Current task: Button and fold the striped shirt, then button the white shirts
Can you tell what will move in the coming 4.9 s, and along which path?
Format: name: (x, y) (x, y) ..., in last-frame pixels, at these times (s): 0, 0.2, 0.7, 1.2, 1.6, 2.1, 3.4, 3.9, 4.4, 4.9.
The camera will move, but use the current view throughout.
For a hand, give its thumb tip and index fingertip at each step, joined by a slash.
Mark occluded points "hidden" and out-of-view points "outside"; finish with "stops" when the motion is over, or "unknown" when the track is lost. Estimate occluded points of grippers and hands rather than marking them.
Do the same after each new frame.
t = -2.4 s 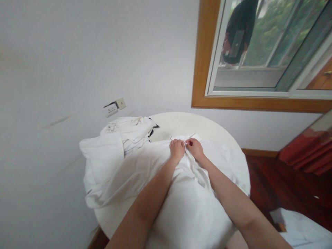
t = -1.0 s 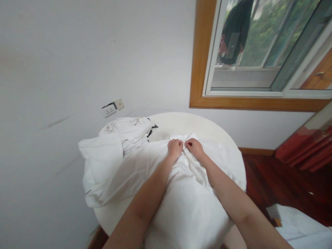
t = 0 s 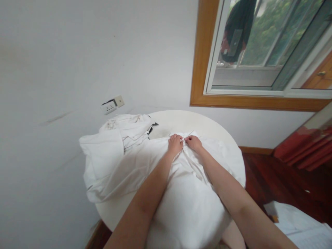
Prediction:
plain white button-up shirt: (186, 180) (185, 180) (184, 180) (184, 180) (184, 177) (185, 171) stops
left hand: (182, 141)/(182, 140) (182, 141)/(182, 139) (179, 140)/(179, 140) (182, 141)/(181, 143) (179, 145)/(178, 138) (178, 140)/(177, 135) (184, 144)/(183, 142) stops
right hand: (186, 139)/(186, 142) (185, 139)/(186, 142) (187, 142)/(184, 139) (192, 141)/(189, 139) (190, 145)/(189, 139) (188, 137)/(187, 133) (189, 143)/(187, 142) stops

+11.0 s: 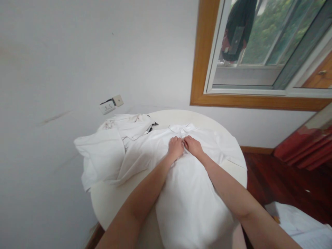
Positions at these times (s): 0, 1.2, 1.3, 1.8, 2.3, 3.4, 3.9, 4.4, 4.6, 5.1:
plain white button-up shirt: (187, 172) (187, 171) (187, 170) (186, 161) (189, 163) (192, 159) (182, 150) (182, 151) (185, 162) (185, 166)
left hand: (181, 143)/(182, 143) (181, 142)/(182, 139) (181, 142)/(182, 138) (180, 136)/(181, 133) (183, 153)/(185, 152) (185, 163)/(188, 163) (164, 151)/(170, 151) (161, 143)/(166, 140) (175, 156)/(184, 159) (186, 154)/(185, 153)
right hand: (184, 142)/(184, 143) (193, 142)/(193, 139) (193, 143)/(193, 138) (193, 136)/(191, 132) (197, 146)/(193, 141) (208, 134)/(211, 138) (213, 117)/(211, 121) (212, 117)/(213, 118) (199, 145)/(199, 148) (189, 164)/(193, 159)

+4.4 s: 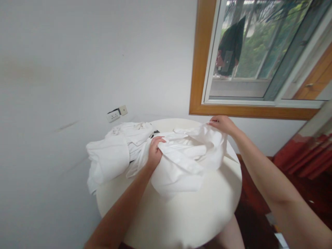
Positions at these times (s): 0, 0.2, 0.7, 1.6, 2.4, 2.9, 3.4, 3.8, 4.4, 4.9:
plain white button-up shirt: (182, 155) (184, 165) (185, 170) (183, 161) (186, 163) stops
left hand: (163, 147)/(167, 145) (176, 160)/(184, 163) (186, 159)/(184, 158) (181, 151)/(178, 151) (184, 149)/(184, 153) (184, 150)/(184, 153) (184, 149)/(184, 154) (183, 149)/(184, 154) (183, 152)/(184, 154) (185, 152)/(186, 154)
right hand: (208, 124)/(209, 126) (197, 150)/(197, 152) (188, 168)/(192, 164) (186, 152)/(186, 153) (188, 150)/(187, 151) (188, 150)/(185, 151) (187, 151)/(185, 152) (188, 152)/(185, 151) (187, 152)/(186, 152) (186, 149)/(188, 154)

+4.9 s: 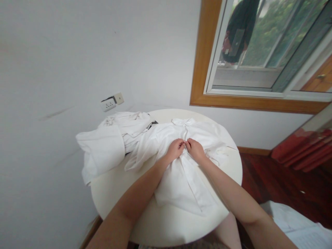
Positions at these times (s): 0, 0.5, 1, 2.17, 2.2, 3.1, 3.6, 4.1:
plain white button-up shirt: (185, 156) (185, 157) (185, 157) (185, 157) (185, 157) (185, 157) (183, 153) (182, 146)
left hand: (184, 145)/(185, 146) (184, 144)/(185, 146) (183, 145)/(184, 147) (184, 146)/(185, 147) (184, 146)/(186, 147) (184, 145)/(184, 147) (181, 124)/(183, 127) (181, 129)/(181, 124)
right hand: (185, 142)/(187, 147) (187, 142)/(190, 148) (187, 142)/(188, 146) (190, 148)/(188, 149) (190, 148)/(188, 149) (189, 147)/(186, 146) (197, 141)/(197, 141) (197, 141)/(197, 139)

